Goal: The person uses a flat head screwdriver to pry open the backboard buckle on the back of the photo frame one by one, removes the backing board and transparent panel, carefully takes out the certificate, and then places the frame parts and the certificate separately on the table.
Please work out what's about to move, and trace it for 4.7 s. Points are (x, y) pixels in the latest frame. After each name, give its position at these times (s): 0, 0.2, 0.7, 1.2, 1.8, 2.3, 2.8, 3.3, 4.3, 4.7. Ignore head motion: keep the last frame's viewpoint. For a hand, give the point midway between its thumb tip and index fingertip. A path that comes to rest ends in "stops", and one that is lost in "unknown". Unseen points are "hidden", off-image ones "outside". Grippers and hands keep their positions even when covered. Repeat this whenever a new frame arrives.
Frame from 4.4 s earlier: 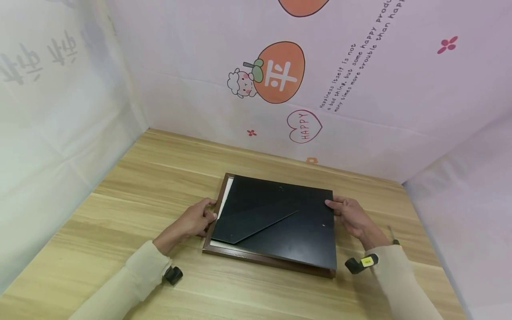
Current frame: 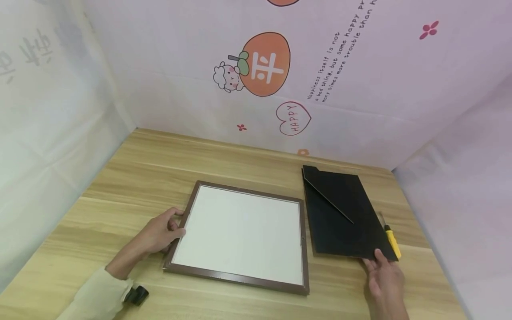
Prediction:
right hand: (387, 242) (387, 244) (385, 252) (390, 255) (388, 256) (385, 258) (387, 258) (377, 245) (294, 238) (275, 250)

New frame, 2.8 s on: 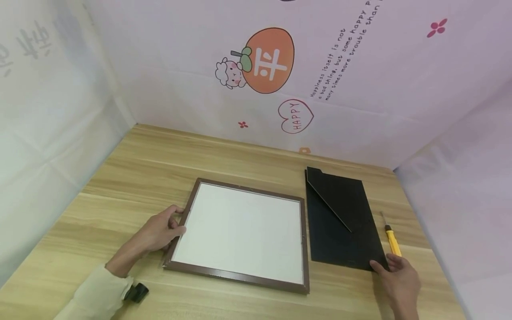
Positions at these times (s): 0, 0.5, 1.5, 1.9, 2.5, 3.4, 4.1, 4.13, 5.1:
pink-bordered paper certificate: (242, 231) (242, 231) (242, 231) (242, 231) (242, 231) (240, 233) (239, 232) (239, 232) (240, 205)
right hand: (388, 258) (378, 245) (295, 238) (276, 249) (266, 255) (263, 266) (268, 269) (268, 268) (292, 228)

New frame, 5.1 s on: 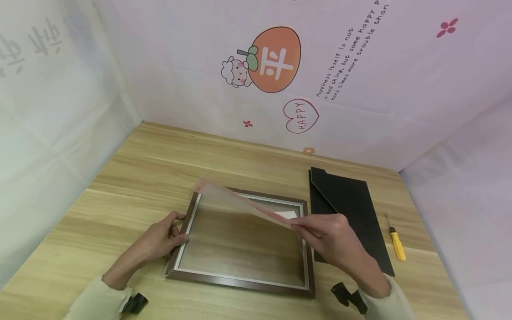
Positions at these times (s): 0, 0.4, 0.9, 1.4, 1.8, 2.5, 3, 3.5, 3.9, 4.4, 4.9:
pink-bordered paper certificate: (246, 204) (260, 183) (282, 146) (293, 157) (293, 167) (277, 180) (272, 175) (270, 173) (263, 169) (259, 168) (260, 165)
left hand: (193, 227) (192, 230) (189, 235) stops
right hand: (297, 228) (313, 210) (322, 178) (325, 165) (315, 181) (294, 190) (280, 184) (273, 184) (263, 183) (258, 181) (255, 178)

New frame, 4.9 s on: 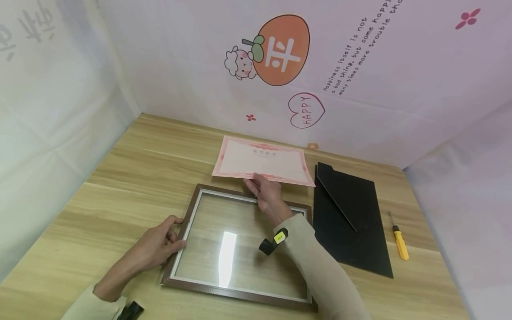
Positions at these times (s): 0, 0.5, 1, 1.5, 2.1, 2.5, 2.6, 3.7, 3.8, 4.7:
left hand: (190, 232) (190, 232) (190, 232) (190, 232) (190, 233) (190, 232) (190, 232) (190, 229) (189, 226) (237, 261)
right hand: (258, 175) (258, 174) (257, 178) (257, 184) (279, 196) (299, 197) (305, 197) (315, 207) stops

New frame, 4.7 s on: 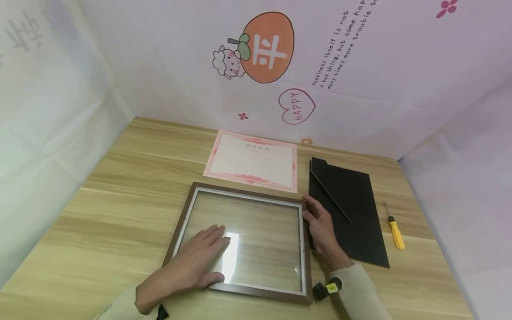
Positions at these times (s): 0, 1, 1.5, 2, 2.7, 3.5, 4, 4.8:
left hand: (232, 258) (233, 267) (229, 265) (229, 265) (231, 265) (233, 261) (237, 265) (235, 271)

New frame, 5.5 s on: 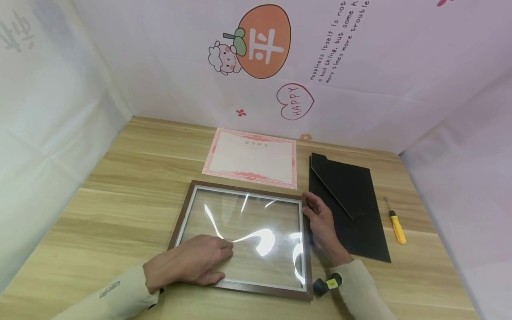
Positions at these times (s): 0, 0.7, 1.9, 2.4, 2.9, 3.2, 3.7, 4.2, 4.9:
transparent plastic panel: (242, 236) (243, 235) (245, 231) (249, 219) (253, 190) (231, 170) (180, 159) (149, 179) (139, 194)
left hand: (231, 264) (233, 266) (233, 251) (231, 229) (224, 196) (197, 170) (154, 155) (121, 162) (118, 172)

